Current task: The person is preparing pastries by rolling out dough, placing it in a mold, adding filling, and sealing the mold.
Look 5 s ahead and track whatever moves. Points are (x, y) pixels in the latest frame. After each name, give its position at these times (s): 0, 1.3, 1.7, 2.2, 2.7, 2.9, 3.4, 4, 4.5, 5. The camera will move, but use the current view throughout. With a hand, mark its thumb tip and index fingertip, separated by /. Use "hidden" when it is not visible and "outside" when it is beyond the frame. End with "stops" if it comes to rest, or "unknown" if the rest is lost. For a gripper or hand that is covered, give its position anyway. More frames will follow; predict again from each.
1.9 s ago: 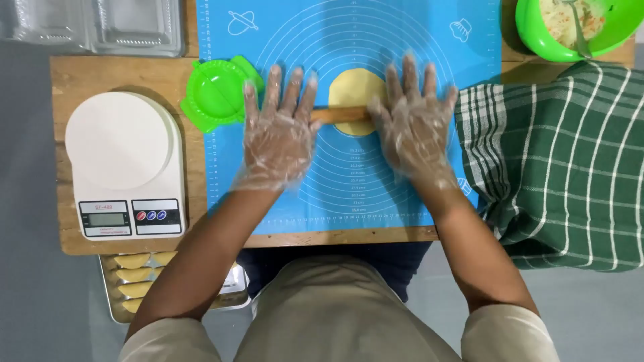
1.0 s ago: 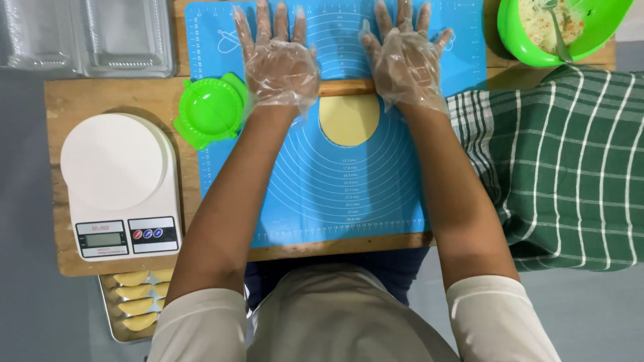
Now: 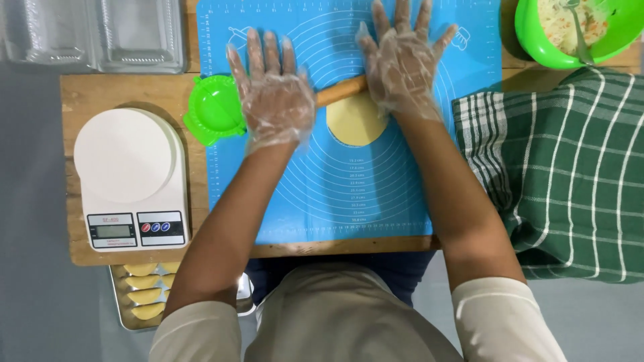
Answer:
wooden rolling pin: (344, 89) (363, 133) (362, 95) (363, 85) (373, 116) (372, 124) (371, 139) (361, 85) (361, 93) (368, 126)
left hand: (308, 71)/(284, 34) (330, 162)/(329, 123) (338, 73)/(321, 30) (341, 57)/(326, 12) (348, 109)/(351, 68) (344, 126)/(350, 88) (339, 171)/(347, 136) (333, 60)/(315, 19) (341, 75)/(328, 31) (296, 108)/(323, 86)
right hand: (362, 31)/outside (382, 150)/(403, 114) (388, 65)/(404, 28) (385, 59)/(388, 21) (391, 127)/(403, 87) (388, 149)/(404, 107) (387, 174)/(400, 137) (376, 43)/(385, 5) (378, 64)/(386, 26) (384, 145)/(402, 103)

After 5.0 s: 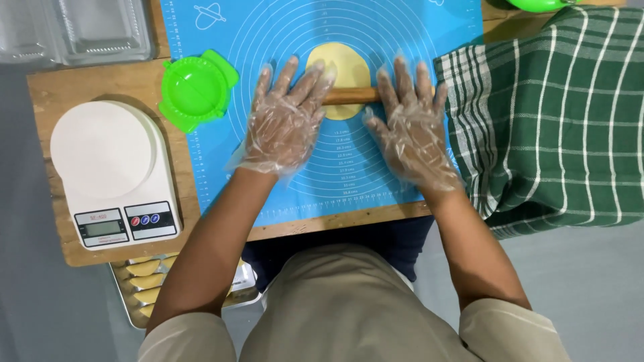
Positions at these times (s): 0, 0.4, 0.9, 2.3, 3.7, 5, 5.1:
wooden rolling pin: (350, 96) (354, 109) (350, 119) (345, 99) (351, 103) (447, 88) (443, 90)
left hand: (274, 84)/(299, 58) (321, 126)/(323, 91) (312, 104)/(314, 79) (319, 77)/(312, 36) (333, 114)/(326, 69) (302, 44)/(318, 41) (319, 50)/(322, 40)
right hand: (368, 115)/(383, 68) (374, 137)/(389, 100) (366, 154)/(384, 115) (370, 106)/(386, 61) (372, 85)/(381, 41) (456, 133)/(465, 124) (455, 138)/(466, 125)

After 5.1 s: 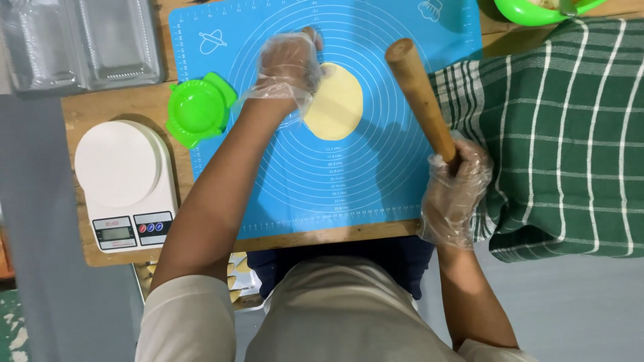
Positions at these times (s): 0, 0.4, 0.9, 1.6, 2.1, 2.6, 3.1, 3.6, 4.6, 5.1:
wooden rolling pin: (427, 109) (425, 109) (427, 103) (432, 102) (429, 100) (410, 104) (343, 111) (343, 106) (343, 137) (342, 127)
flat yellow dough round: (332, 102) (330, 102) (332, 103) (385, 105) (330, 107) stops
left hand: (316, 68)/(317, 59) (317, 68)/(321, 65) (328, 75)/(328, 72) (396, 81)/(391, 97) (303, 89)/(299, 91) (292, 97)/(289, 93) (273, 110)/(273, 93) (315, 94)/(310, 54) (291, 153)/(294, 123) (307, 94)/(302, 60)
right hand: (438, 157)/(452, 143) (438, 157)/(448, 143) (441, 158)/(449, 141) (439, 160)/(452, 142) (438, 150)/(450, 138) (428, 149)/(438, 141) (386, 119)/(393, 121) (369, 113)/(386, 79) (352, 182)/(377, 134) (366, 123)/(379, 81)

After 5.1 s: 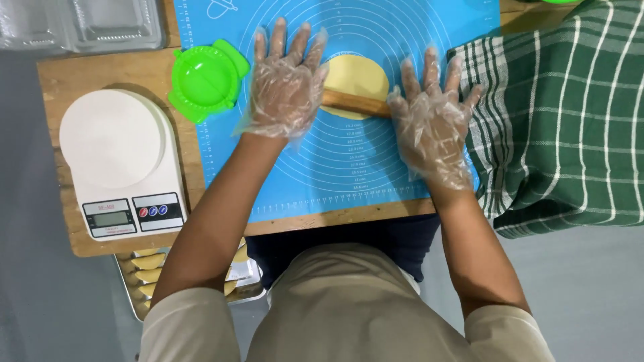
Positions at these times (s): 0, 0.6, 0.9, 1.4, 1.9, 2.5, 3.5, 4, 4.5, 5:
wooden rolling pin: (364, 105) (360, 109) (363, 86) (361, 65) (365, 75) (362, 99) (356, 100) (350, 70) (343, 55) (351, 79)
left hand: (328, 68)/(322, 32) (326, 84)/(309, 38) (323, 42)/outside (303, 15)/outside (327, 30)/outside (335, 78)/(334, 32) (323, 72)/(303, 30) (302, 33)/outside (278, 10)/outside (321, 51)/(297, 9)
right hand: (395, 98)/(406, 56) (386, 103)/(407, 57) (391, 46)/(409, 3) (381, 4)/outside (385, 32)/outside (379, 101)/(401, 53) (381, 98)/(390, 53) (369, 22)/outside outside (375, 47)/(386, 2)

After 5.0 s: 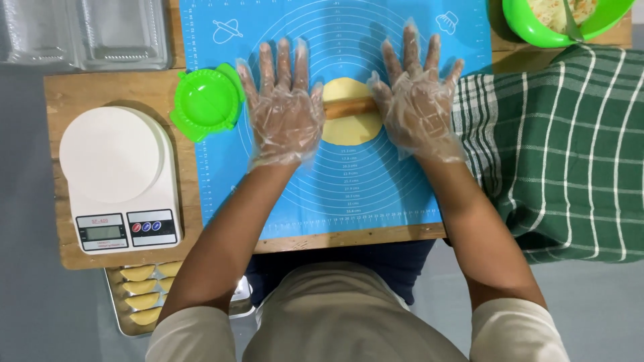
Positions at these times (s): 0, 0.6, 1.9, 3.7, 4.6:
wooden rolling pin: (350, 107) (351, 82) (354, 106) (349, 118) (347, 117)
left hand: (322, 80)/(301, 40) (316, 26)/outside (340, 74)/(339, 30) (323, 93)/(323, 55) (315, 88)/(312, 44)
right hand: (374, 79)/(386, 38) (375, 37)/outside (376, 110)/(385, 69) (378, 127)/(393, 87) (369, 129)/(387, 88)

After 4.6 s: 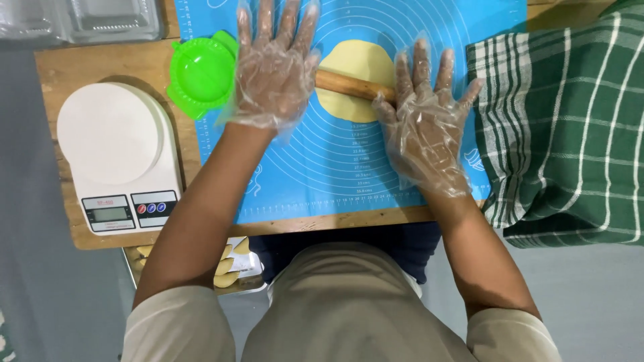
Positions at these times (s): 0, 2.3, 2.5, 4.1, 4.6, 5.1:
wooden rolling pin: (355, 86) (356, 114) (357, 117) (358, 89) (347, 106) (339, 116)
left hand: (320, 54)/(314, 3) (308, 147)/(314, 111) (309, 153)/(314, 115) (339, 52)/(346, 11) (317, 87)/(330, 45) (309, 116)/(315, 74)
right hand: (380, 99)/(400, 51) (381, 152)/(397, 105) (384, 147)/(399, 103) (378, 115)/(405, 70) (358, 158)/(385, 110) (350, 177)/(374, 129)

